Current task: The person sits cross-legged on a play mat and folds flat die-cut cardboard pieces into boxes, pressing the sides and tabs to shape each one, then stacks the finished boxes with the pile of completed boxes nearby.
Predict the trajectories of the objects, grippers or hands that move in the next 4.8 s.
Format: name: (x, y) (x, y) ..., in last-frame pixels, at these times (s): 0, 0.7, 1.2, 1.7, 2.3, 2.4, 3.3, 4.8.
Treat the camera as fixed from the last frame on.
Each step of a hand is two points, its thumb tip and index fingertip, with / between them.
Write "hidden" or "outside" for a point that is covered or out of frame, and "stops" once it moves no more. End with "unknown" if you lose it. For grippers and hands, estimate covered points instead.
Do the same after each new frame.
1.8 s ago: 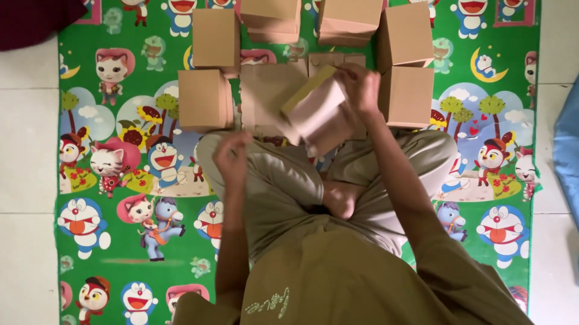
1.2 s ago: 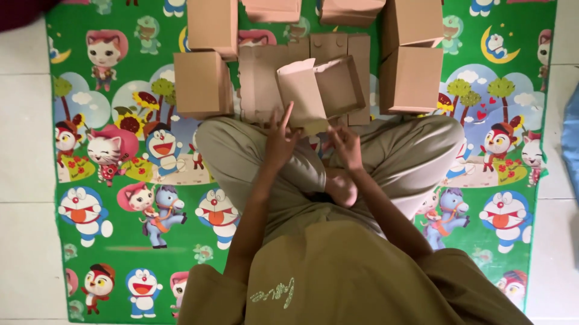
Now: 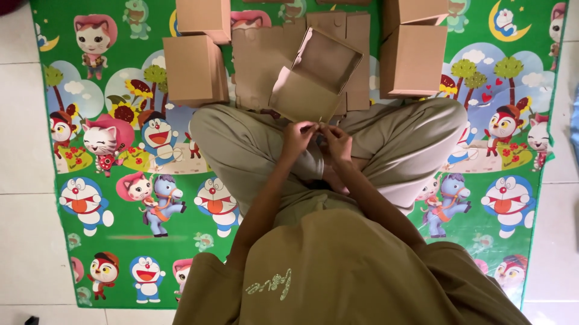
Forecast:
brown cardboard box: (317, 79) (315, 76) (313, 76) (313, 71) (320, 73) (316, 71) (322, 56) (319, 86)
left hand: (319, 126)/(318, 125) (322, 124)/(319, 115) (316, 121)/(318, 113) (320, 118)/(321, 114) (324, 120)/(324, 115) (319, 111)/(317, 111) (294, 56)/(271, 34) (301, 99)/(297, 78)
right hand: (322, 126)/(324, 127) (326, 122)/(325, 122) (329, 120)/(328, 119) (322, 121)/(324, 120) (328, 117)/(334, 124) (331, 115)/(338, 120) (346, 79)/(350, 77) (347, 91)/(346, 74)

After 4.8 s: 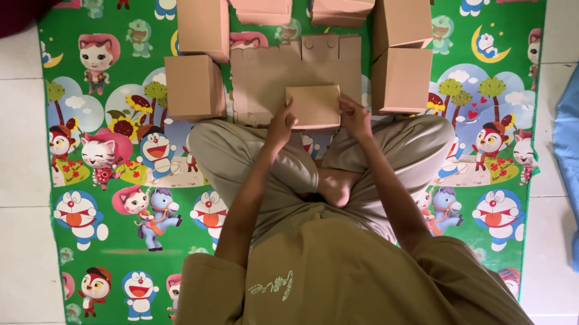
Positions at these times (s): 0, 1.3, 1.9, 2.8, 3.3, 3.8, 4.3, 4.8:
brown cardboard box: (313, 107) (180, 78) stops
die-cut cardboard box blank: (295, 78) (295, 78) (295, 81) (325, 76) (318, 78) (299, 84) (292, 83) (293, 79)
left hand: (297, 118)/(292, 99) (191, 96)/(156, 109) (213, 110)/(176, 116) (327, 158)/(322, 133) (326, 153)/(321, 134) (322, 150)/(318, 130) (334, 151)/(332, 127) (338, 157)/(337, 128)
right hand: (339, 112)/(338, 96) (331, 134)/(330, 125) (344, 109)/(364, 95) (352, 116)/(355, 92) (346, 125)/(345, 96) (323, 132)/(324, 115) (360, 98)/(360, 88) (336, 77)/(339, 57)

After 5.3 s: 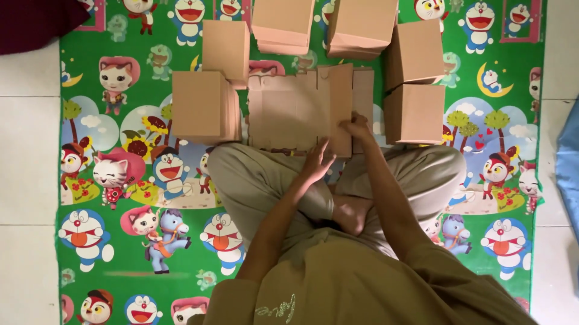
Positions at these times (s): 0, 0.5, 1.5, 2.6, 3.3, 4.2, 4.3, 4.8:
die-cut cardboard box blank: (303, 112) (294, 110) (305, 111) (289, 114) (286, 110) (299, 114) (300, 111) (303, 110)
left hand: (336, 156)/(329, 138) (299, 145)/(288, 132) (302, 116)/(297, 99) (279, 126)/(251, 123) (271, 125)/(267, 119) (271, 127)/(267, 109) (267, 121)/(267, 110) (268, 117)/(265, 109)
right hand: (336, 124)/(348, 117) (294, 129)/(306, 127) (316, 136)/(308, 118) (291, 144)/(292, 125) (287, 147)/(283, 133) (331, 148)/(337, 115) stops

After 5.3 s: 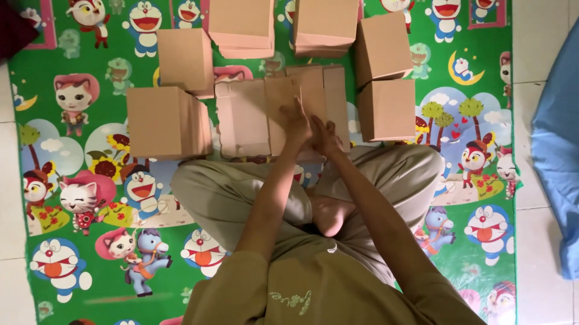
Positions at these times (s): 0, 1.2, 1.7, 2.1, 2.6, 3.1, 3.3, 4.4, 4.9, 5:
die-cut cardboard box blank: (291, 116) (296, 121) (287, 112) (288, 113) (280, 112) stops
left hand: (303, 126)/(293, 95) (304, 150)/(284, 121) (295, 160)/(270, 133) (288, 151)/(276, 133) (257, 141)/(248, 138) (271, 150)/(258, 147) (297, 162)/(263, 145) (300, 151)/(287, 129) (296, 147)/(292, 129) (304, 146)/(299, 130)
right hand: (311, 142)/(316, 115) (317, 154)/(295, 113) (305, 158)/(316, 124) (325, 142)/(325, 135) (331, 138)/(329, 140) (305, 159)/(306, 160) (306, 164)/(305, 166) (324, 151)/(312, 161) (316, 146)/(323, 145) (318, 141)/(326, 142)

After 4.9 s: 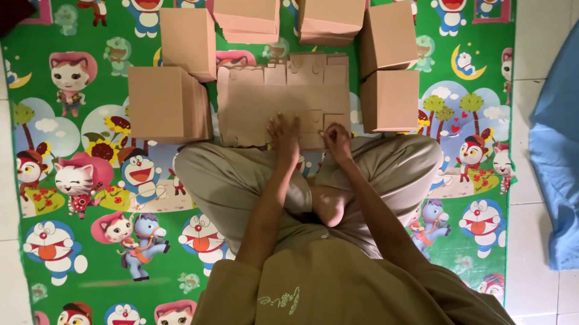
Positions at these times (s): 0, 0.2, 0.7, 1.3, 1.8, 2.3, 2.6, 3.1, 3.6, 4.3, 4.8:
die-cut cardboard box blank: (285, 101) (284, 102) (285, 97) (289, 91) (291, 91) (288, 97) (291, 99) (293, 101) (289, 101) (293, 96) (294, 102)
left hand: (298, 134)/(295, 115) (307, 133)/(302, 117) (303, 138)/(292, 109) (258, 115)/(264, 100) (240, 123)/(240, 115) (245, 127)/(236, 113) (262, 144)/(240, 114) (257, 145)/(243, 120) (312, 87)/(299, 62) (304, 74)/(303, 62) (307, 75)/(305, 73)
right hand: (318, 133)/(326, 132) (321, 128)/(328, 130) (308, 126)/(323, 123) (277, 136)/(280, 122) (284, 126)/(277, 117) (263, 120)/(279, 120) (263, 129)/(276, 121) (287, 103)/(292, 108) (339, 85)/(344, 73) (333, 100)/(333, 74) (332, 102)/(329, 73)

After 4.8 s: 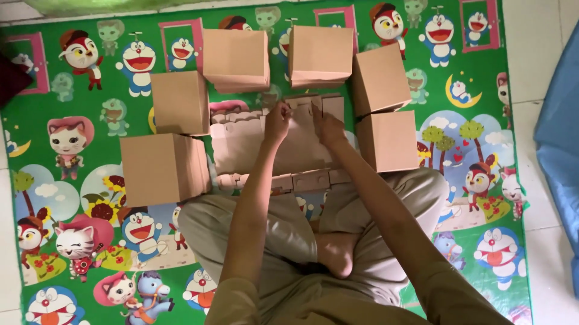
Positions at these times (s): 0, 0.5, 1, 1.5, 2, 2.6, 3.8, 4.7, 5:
die-cut cardboard box blank: (280, 140) (278, 142) (280, 141) (281, 135) (284, 137) (281, 138) (292, 144) (303, 142) (298, 171)
left hand: (292, 115)/(289, 112) (296, 143)/(297, 133) (277, 140)/(270, 113) (281, 150)/(277, 132) (283, 155)/(281, 137) (247, 143)/(235, 123) (268, 142)/(256, 121) (329, 177)/(336, 172) (312, 204)/(309, 198)
right hand: (320, 137)/(315, 109) (332, 146)/(324, 126) (318, 164)/(300, 133) (319, 157)/(298, 125) (312, 166)/(294, 135) (306, 164)/(288, 131) (316, 151)/(311, 144) (317, 187)/(320, 184) (326, 215)/(333, 210)

